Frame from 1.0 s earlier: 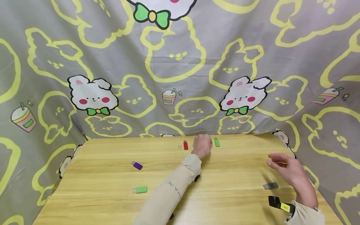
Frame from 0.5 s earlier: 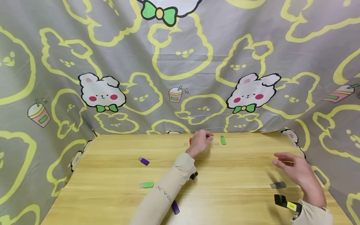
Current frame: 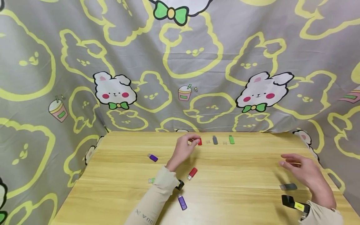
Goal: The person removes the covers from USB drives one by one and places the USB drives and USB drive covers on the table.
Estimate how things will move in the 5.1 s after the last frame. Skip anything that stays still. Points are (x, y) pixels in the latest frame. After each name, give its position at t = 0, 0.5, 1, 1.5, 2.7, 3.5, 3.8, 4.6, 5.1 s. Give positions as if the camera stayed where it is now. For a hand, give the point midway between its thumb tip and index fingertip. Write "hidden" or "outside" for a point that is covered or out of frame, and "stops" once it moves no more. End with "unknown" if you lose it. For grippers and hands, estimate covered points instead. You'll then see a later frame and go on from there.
gray USB drive: (290, 187) (290, 187) (290, 187) (290, 187) (229, 160) (203, 146) (199, 145) (191, 148) (192, 149)
clear USB cap: (282, 187) (282, 187) (282, 187) (282, 187) (224, 158) (199, 145) (193, 144) (187, 148) (188, 149)
left hand: (201, 139) (183, 145) (179, 144) (179, 146) (184, 148) (186, 147) (186, 146) (187, 148) (188, 148)
right hand: (284, 158) (276, 163) (282, 186) (286, 190) (227, 160) (202, 146) (197, 144) (191, 149) (191, 149)

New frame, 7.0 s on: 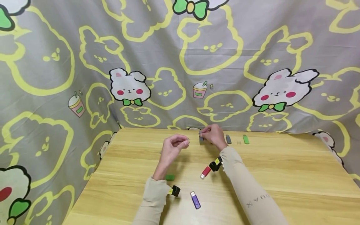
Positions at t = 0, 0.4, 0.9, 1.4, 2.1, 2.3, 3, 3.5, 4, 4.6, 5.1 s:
right hand: (202, 135) (200, 135) (199, 136) (201, 133) (214, 144) (214, 147) (233, 147) (232, 148) (226, 149) (209, 157) (204, 174)

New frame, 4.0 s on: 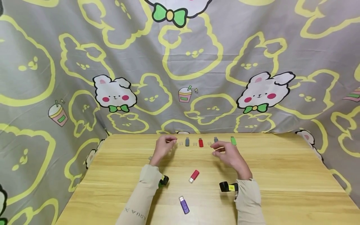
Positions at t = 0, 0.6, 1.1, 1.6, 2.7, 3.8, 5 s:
red USB drive: (195, 175) (195, 175) (194, 174) (194, 176) (204, 151) (199, 153) (200, 154)
clear USB cap: (191, 180) (191, 180) (191, 180) (191, 181) (199, 151) (194, 152) (195, 153)
left hand: (176, 140) (171, 143) (172, 143) (172, 144) (184, 147) (196, 152) (196, 153)
right hand: (213, 151) (196, 160) (191, 177) (194, 179) (201, 153) (197, 153) (199, 155)

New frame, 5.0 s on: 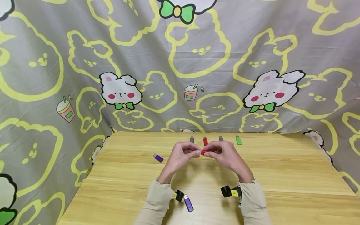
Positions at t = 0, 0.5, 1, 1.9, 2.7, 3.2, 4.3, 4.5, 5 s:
red USB drive: (205, 153) (205, 153) (206, 153) (243, 148) (244, 155) stops
clear USB cap: (200, 152) (200, 152) (199, 152) (190, 147) (197, 151) (212, 152) (238, 155) stops
left hand: (201, 152) (202, 153) (198, 151) (191, 147) (197, 151) (213, 153) (238, 154) (238, 154) (232, 150)
right hand: (204, 154) (205, 155) (208, 154) (244, 146) (246, 154) (248, 155) (257, 150) (257, 150) (254, 150)

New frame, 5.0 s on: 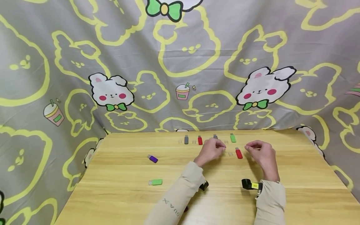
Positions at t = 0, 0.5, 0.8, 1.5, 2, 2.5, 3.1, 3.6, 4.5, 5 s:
purple USB drive: (183, 205) (183, 205) (183, 205) (183, 205) (183, 205) (191, 183) (200, 160) (208, 150) (201, 150) (201, 151)
clear USB cap: (180, 197) (180, 197) (180, 197) (180, 197) hidden hidden (198, 159) (204, 146) (197, 148) (197, 149)
left hand: (226, 149) (201, 144) (184, 142) (174, 142) (172, 142) (175, 143) (181, 144) (190, 146) (198, 149) (198, 150)
right hand: (248, 148) (234, 145) (220, 148) (186, 184) (181, 199) (183, 192) (199, 162) (207, 150) (200, 151) (201, 152)

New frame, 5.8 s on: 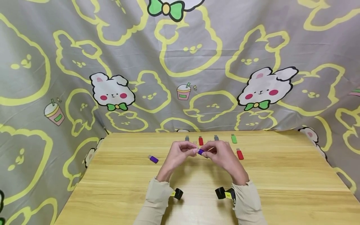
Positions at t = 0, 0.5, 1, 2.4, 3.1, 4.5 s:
purple USB drive: (201, 152) (216, 148) (223, 149) (221, 157) stops
clear USB cap: (197, 151) (190, 147) (192, 148) (201, 155) (215, 156) (214, 157)
left hand: (198, 150) (191, 147) (193, 149) (202, 155) (217, 156) (179, 136)
right hand: (202, 153) (216, 148) (223, 148) (225, 150) (244, 143) (225, 141)

